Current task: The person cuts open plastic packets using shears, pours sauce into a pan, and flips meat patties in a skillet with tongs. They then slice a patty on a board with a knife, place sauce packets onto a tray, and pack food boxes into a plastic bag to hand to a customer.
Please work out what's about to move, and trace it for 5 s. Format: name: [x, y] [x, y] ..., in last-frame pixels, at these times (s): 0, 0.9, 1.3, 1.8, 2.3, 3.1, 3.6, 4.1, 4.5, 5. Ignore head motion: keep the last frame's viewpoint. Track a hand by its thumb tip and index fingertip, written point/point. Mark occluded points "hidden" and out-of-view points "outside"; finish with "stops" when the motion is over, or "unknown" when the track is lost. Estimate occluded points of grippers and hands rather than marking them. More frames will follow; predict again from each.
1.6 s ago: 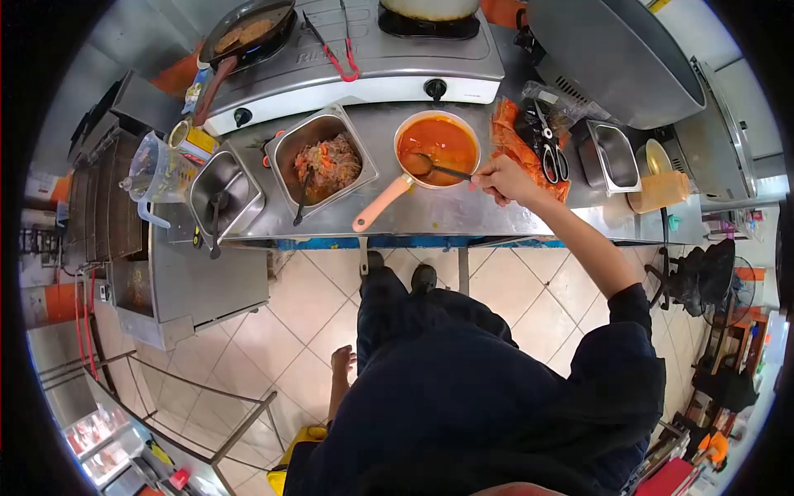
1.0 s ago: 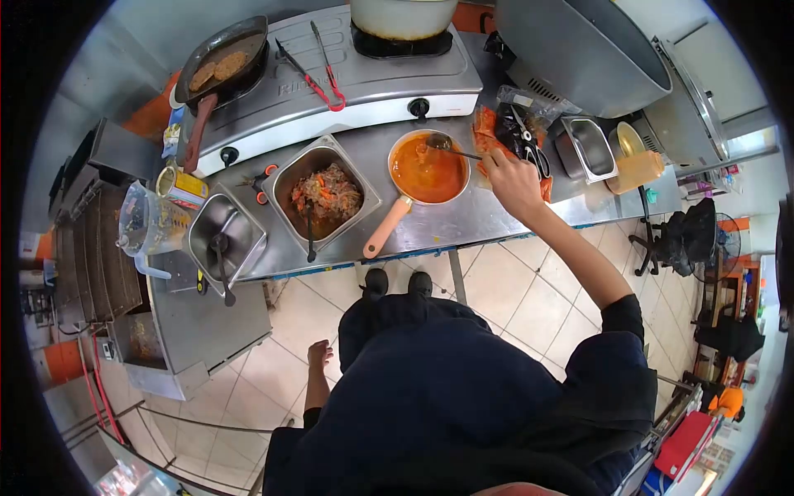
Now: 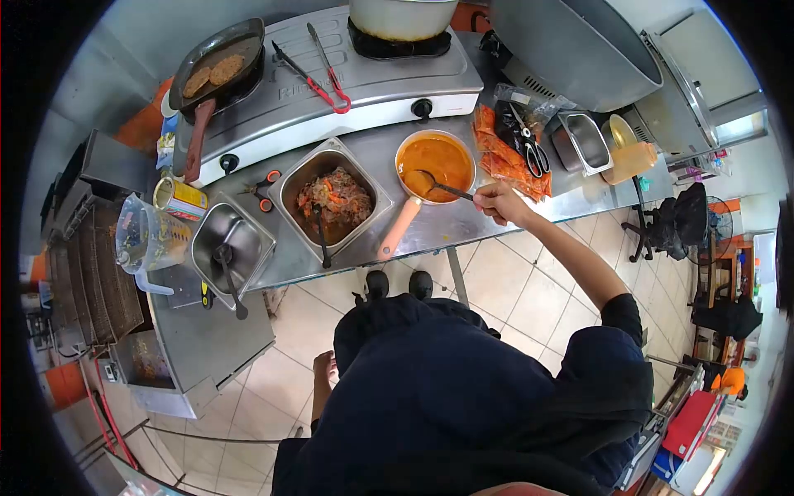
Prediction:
black spoon: [443, 187] [442, 169] stops
black and white kitchen shears: [528, 143] [528, 143] [530, 144] [588, 202] [602, 162] [597, 153] [581, 191] [574, 188] [572, 194] [579, 191]
clear plastic bag of dark sauce: [514, 117] [514, 117] [514, 117] [520, 129] [548, 125] [551, 168] [561, 171] [559, 172] [540, 172] [541, 170]
left hand: [333, 353]/[335, 352] [400, 310]/[395, 307] [569, 263]/[552, 273] [557, 123]/[533, 122] [588, 93]/[576, 111] [590, 169]/[589, 161] [600, 161]/[599, 159] [597, 165]/[597, 163] [572, 166]/[573, 156] [573, 158]/[571, 160]
right hand: [476, 199]/[483, 210] [558, 274]/[562, 271] [544, 169]/[550, 162] [594, 212]/[596, 209] [610, 178]/[617, 175] [610, 174]/[609, 164] [589, 210]/[601, 194] [581, 199]/[594, 185] [577, 206]/[587, 199] [583, 207]/[594, 199]

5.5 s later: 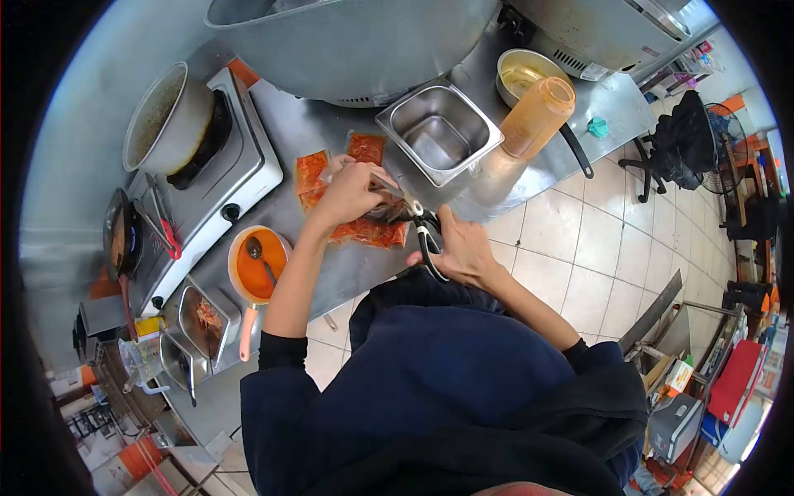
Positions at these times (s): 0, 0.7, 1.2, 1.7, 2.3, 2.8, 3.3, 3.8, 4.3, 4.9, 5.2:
black and white kitchen shears: [422, 223] [420, 224] [399, 212] [403, 212] [403, 209] [401, 217] [416, 197] [400, 180] [421, 194] stops
clear plastic bag of dark sauce: [385, 208] [382, 212] [374, 209] [365, 211] [367, 211] [366, 214] [367, 205] [321, 166] [460, 152] [538, 135] [516, 138]
left hand: [392, 195]/[391, 193] [393, 201]/[389, 196] [368, 201]/[368, 203] [359, 197]/[360, 193] [370, 195]/[368, 195] [366, 197]/[363, 196] [346, 186]/[352, 185] [301, 131]/[300, 130] [389, 53]/[373, 55] [504, 178]/[509, 180] [510, 199]/[518, 201]
right hand: [407, 260]/[446, 231] [403, 254]/[441, 234] [384, 227]/[408, 237] [391, 255]/[426, 220] [387, 246]/[421, 230] [386, 255]/[426, 222] [417, 221]/[442, 213] [387, 218]/[413, 201] [505, 92]/[504, 87] [547, 81]/[559, 83] [477, 86]/[486, 78]

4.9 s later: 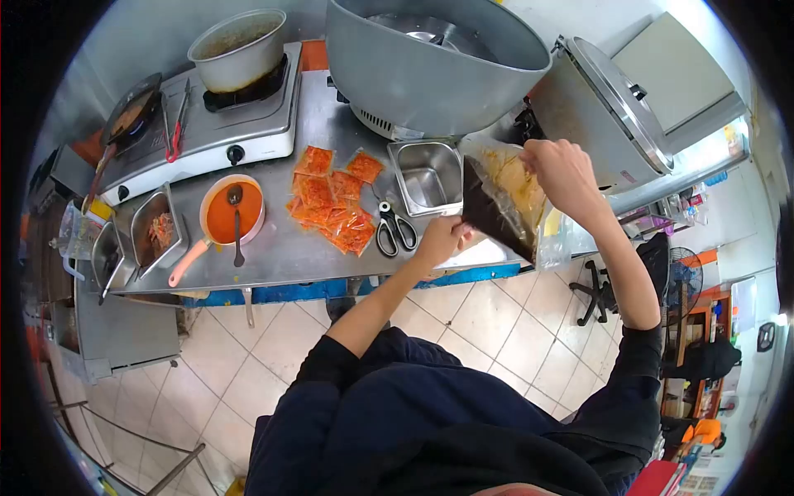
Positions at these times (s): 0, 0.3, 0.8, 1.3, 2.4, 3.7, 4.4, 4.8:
clear plastic bag of dark sauce: [506, 198] [488, 202] [480, 178] [473, 165] [206, 349] outside hidden hidden
left hand: [466, 230]/[470, 234] [464, 249]/[470, 254] [481, 210]/[492, 216] [500, 190]/[498, 184] [254, 444]/[252, 432] outside [193, 484]/[200, 483] [159, 427]/[160, 421]
right hand: [527, 154]/[535, 159] [476, 151]/[486, 149] [458, 142]/[468, 131] [435, 123]/[434, 118] [188, 333]/[181, 314] outside [193, 437]/[197, 430] [130, 321]/[128, 310]

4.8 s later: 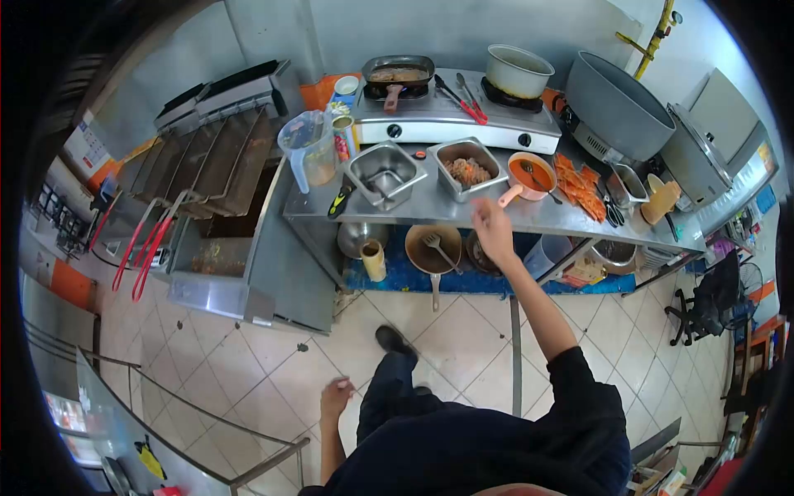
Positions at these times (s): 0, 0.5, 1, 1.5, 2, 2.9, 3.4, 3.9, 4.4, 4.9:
red-handled metal tongs: [465, 102] [456, 93] [458, 63] [432, 59] [447, 52] [410, 60] [401, 63] [406, 57] [441, 63] [466, 97]
left hand: [349, 386]/[349, 380] [395, 125]/[384, 123] [396, 138]/[391, 136] [392, 136]/[389, 135] [400, 128]/[394, 141] [370, 143]/[368, 155] [396, 95]/[403, 102] [396, 115]/[389, 145] [373, 217]/[384, 250] [448, 182]/[443, 214]
right hand: [475, 214]/[477, 204] [465, 109]/[477, 101] [470, 77]/[480, 81] [459, 51]/[451, 45] [466, 54]/[469, 57] [430, 58]/[429, 53] [421, 62]/[421, 56] [426, 59]/[429, 51] [454, 71]/[464, 66] [470, 112]/[481, 108]

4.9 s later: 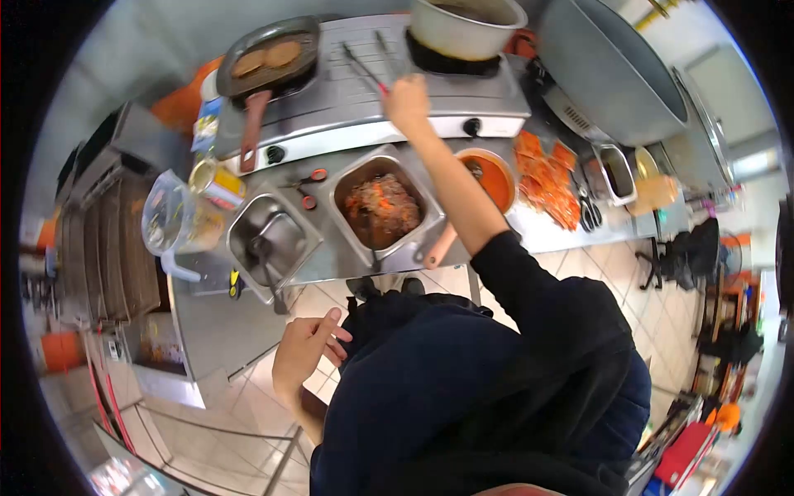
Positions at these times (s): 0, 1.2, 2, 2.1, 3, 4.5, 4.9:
red-handled metal tongs: [376, 68] [378, 81] [378, 81] [378, 81] [378, 81] [372, 69] [381, 35]
left hand: [337, 310]/[343, 341] [331, 379]/[332, 380] [431, 420]/[432, 416] [435, 425]/[438, 420] [329, 465]/[331, 458] [651, 411]/[678, 401] [425, 456]/[461, 426]
right hand: [383, 95]/[400, 85] [587, 185]/[586, 185] [400, 402]/[397, 403] [378, 427]/[375, 427] [330, 265]/[317, 258] [377, 95]/[390, 71] [388, 55]/[404, 37]

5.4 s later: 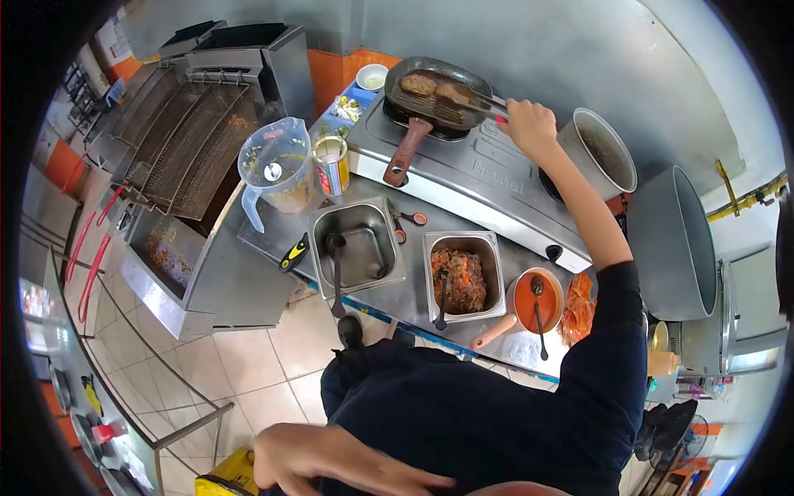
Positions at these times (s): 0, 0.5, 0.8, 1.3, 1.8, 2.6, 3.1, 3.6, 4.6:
red-handled metal tongs: [478, 103] [483, 100] [485, 101] [495, 88] [484, 99] [449, 88] [463, 80] [496, 106] [515, 78]
brown meat patty: [453, 94] [448, 94] [443, 97] [449, 89] [447, 83] [404, 77] [422, 67] [446, 77] [460, 34]
brown meat patty: [418, 84] [418, 84] [418, 84] [418, 84] [418, 84] [415, 82] [427, 70] [448, 80] [462, 39]
left hand: outside/[399, 491] [309, 429]/[304, 407] [332, 395]/[333, 367] [341, 405]/[334, 364] [338, 411]/[329, 366] [337, 416]/[330, 366] [311, 374]/[308, 355] [392, 183]/[375, 182] [377, 189]/[361, 211]
right hand: [499, 126]/[514, 114] [503, 117]/[521, 112] [505, 119]/[528, 114] [505, 108]/[528, 106] [513, 117]/[525, 106] [480, 101]/[492, 82] [488, 96]/[500, 92] [517, 129]/[528, 129] [539, 106]/[545, 113]

